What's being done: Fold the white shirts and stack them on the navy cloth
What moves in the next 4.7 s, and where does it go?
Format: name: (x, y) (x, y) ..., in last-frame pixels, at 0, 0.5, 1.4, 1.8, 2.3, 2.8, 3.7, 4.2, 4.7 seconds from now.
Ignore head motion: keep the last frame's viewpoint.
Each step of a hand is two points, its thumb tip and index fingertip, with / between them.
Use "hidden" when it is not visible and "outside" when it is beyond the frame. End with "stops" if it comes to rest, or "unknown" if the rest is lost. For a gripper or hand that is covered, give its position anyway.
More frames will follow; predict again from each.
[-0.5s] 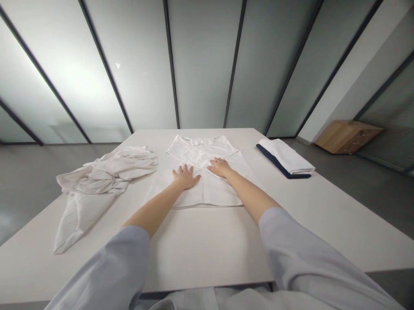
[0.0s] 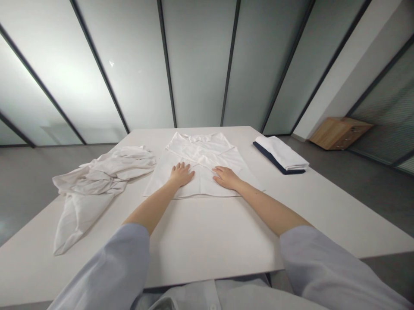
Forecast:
white shirt: (201, 164) (201, 165) (202, 165) (202, 165) (202, 164) (201, 162) (203, 159) (204, 173) (202, 171)
left hand: (194, 172)/(190, 166) (192, 178)/(191, 172) (198, 182)/(198, 180) (207, 196)/(207, 187) (200, 187)/(204, 185) (193, 182)/(194, 179) (168, 176)/(174, 174) (169, 168)/(174, 165) (177, 167)/(176, 167)
right hand: (214, 178)/(211, 170) (214, 178)/(212, 171) (214, 178)/(211, 179) (212, 180)/(210, 180) (212, 188)/(209, 184) (221, 177)/(214, 172) (241, 175)/(234, 174) (245, 163)/(240, 163) (231, 165)/(230, 165)

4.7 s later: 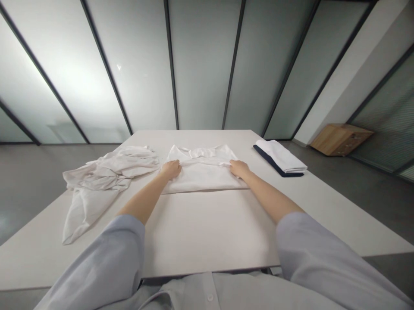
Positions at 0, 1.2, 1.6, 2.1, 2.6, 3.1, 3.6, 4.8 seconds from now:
left hand: (179, 167)/(178, 167) (173, 151)/(173, 151) (181, 157)/(176, 147) (197, 169)/(189, 163) (193, 172)/(189, 170) (205, 176)/(193, 173) (203, 172)/(198, 166) (195, 178)/(193, 170)
right hand: (231, 167)/(230, 167) (232, 150)/(232, 150) (225, 152)/(228, 149) (211, 169)/(213, 164) (214, 170)/(215, 167) (206, 173)/(207, 175) (204, 170)/(205, 168) (211, 168)/(212, 161)

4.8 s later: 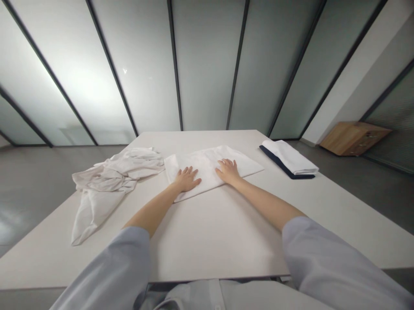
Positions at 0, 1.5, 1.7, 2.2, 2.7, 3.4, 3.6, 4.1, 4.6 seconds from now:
white shirt: (208, 170) (210, 181) (210, 182) (209, 183) (210, 185) (211, 184) (213, 177) (208, 137) (207, 163)
left hand: (200, 179)/(197, 171) (191, 166)/(185, 161) (191, 165)/(177, 156) (189, 165)/(188, 157) (190, 173)/(190, 163) (185, 164)/(184, 163) (184, 154)/(182, 154) (187, 150)/(190, 147) (186, 174)/(190, 169)
right hand: (216, 169)/(217, 161) (228, 165)/(230, 165) (229, 167)/(231, 165) (230, 167)/(229, 159) (231, 173)/(225, 163) (237, 159)/(234, 160) (239, 149)/(238, 151) (236, 152)/(231, 146) (231, 175)/(224, 168)

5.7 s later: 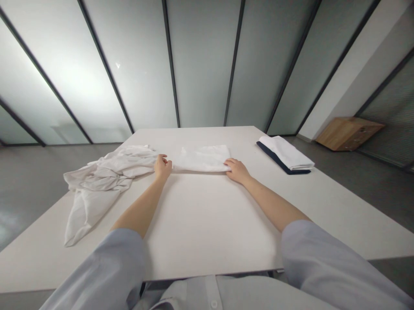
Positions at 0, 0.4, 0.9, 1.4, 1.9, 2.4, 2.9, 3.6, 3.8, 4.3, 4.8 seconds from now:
white shirt: (201, 159) (204, 160) (204, 160) (204, 161) (204, 163) (204, 161) (204, 164) stops
left hand: (168, 162)/(167, 156) (182, 173)/(188, 166) (183, 169)/(181, 163) (184, 173)/(184, 164) (184, 173)/(186, 168) (183, 167)/(182, 165) (182, 164)/(177, 161) (187, 169)/(184, 162) (192, 174)/(183, 162) (179, 169)/(174, 157) (176, 167)/(172, 158)
right hand: (227, 172)/(223, 165) (228, 173)/(222, 163) (224, 171)/(223, 164) (228, 166)/(227, 167) (226, 172)/(222, 166) (228, 168)/(225, 166) (227, 163)/(226, 158) (223, 166)/(219, 164) (221, 166)/(219, 165) (214, 164)/(220, 163) (209, 168)/(211, 166)

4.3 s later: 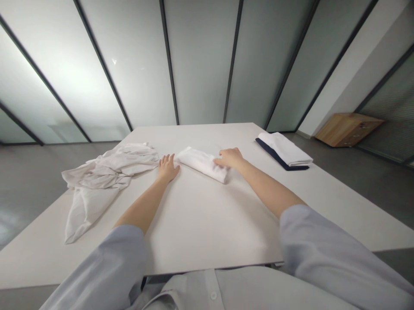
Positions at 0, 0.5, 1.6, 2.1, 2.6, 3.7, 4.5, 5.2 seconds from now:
white shirt: (204, 164) (203, 164) hidden (244, 165) (263, 163) (282, 145) (289, 147) (289, 147)
left hand: (178, 166)/(174, 155) (176, 165)/(171, 155) (176, 167)/(175, 161) (177, 167)/(175, 161) (176, 167)/(175, 161) (174, 167)/(167, 156) (180, 169)/(181, 164) (181, 169)/(181, 165)
right hand: (213, 162)/(220, 160) (208, 165)/(210, 163) unknown

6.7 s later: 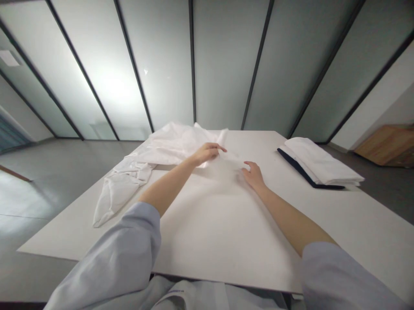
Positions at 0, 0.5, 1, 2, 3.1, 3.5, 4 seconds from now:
white shirt: (188, 146) (204, 166) (212, 168) (217, 173) (226, 181) (222, 177) (226, 184)
left hand: (217, 153)/(223, 154) (220, 172)/(217, 168) (222, 185)/(224, 177) (205, 167)/(205, 161) (202, 176)/(208, 159) (186, 155)/(187, 157) (217, 179)/(208, 175)
right hand: (243, 168)/(242, 164) (229, 179)/(227, 171) (229, 175)/(233, 182) (232, 179)/(231, 175) (248, 177)/(247, 169) (246, 177)/(250, 170) (241, 175)/(242, 165)

